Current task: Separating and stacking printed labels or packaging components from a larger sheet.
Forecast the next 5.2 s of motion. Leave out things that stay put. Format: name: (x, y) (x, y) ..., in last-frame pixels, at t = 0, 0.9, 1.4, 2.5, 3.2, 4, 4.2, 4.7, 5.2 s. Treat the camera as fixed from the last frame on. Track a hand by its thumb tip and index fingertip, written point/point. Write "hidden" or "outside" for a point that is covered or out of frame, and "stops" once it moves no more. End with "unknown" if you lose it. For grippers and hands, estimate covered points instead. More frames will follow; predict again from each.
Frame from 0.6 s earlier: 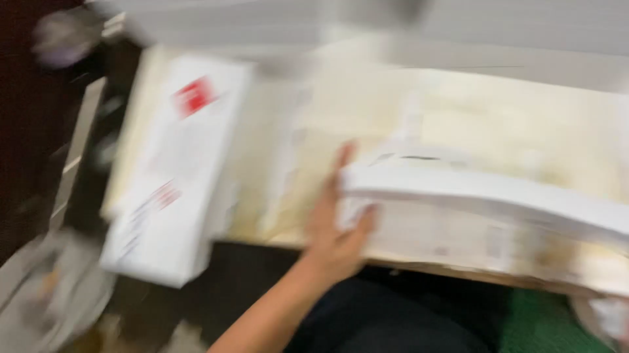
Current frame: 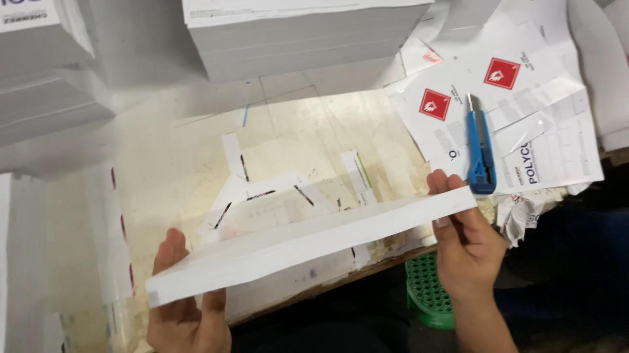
thin stack of white POLYCOL labels: (314, 243) (320, 210) (262, 273) outside hidden hidden hidden hidden hidden
thick stack of white POLYCOL labels: (15, 265) (15, 265) (15, 265) (15, 265) (259, 240) (260, 228) (259, 216) (268, 277) (291, 267)
left hand: (220, 277)/(167, 245) (232, 252)/(191, 223) (90, 267)/(64, 234) outside (86, 325)/(16, 233) (152, 352)/(89, 250) (146, 315)/(100, 249) (77, 329)/(88, 294) (137, 329)/(81, 285)

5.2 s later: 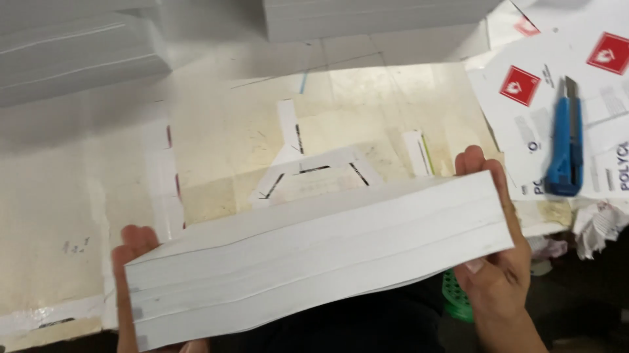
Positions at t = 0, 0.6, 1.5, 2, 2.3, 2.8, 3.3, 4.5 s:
thick stack of white POLYCOL labels: (319, 257) (254, 312) outside (329, 205) (333, 224) (293, 256) (284, 256) (279, 239)
left hand: (168, 304)/(117, 254) (198, 306)/(158, 253) (169, 260)/(138, 128) (329, 291)/(324, 273) (355, 296)/(357, 277) (343, 323)/(346, 286) (326, 328)/(326, 295) (178, 348)/(217, 314)
right hand: (452, 250)/(485, 167) (438, 266)/(448, 198) (399, 257)/(392, 160) (378, 166)/(379, 166) (373, 157)/(373, 161) (323, 113)/(331, 112) (313, 131)/(334, 109) (281, 119)/(314, 108)

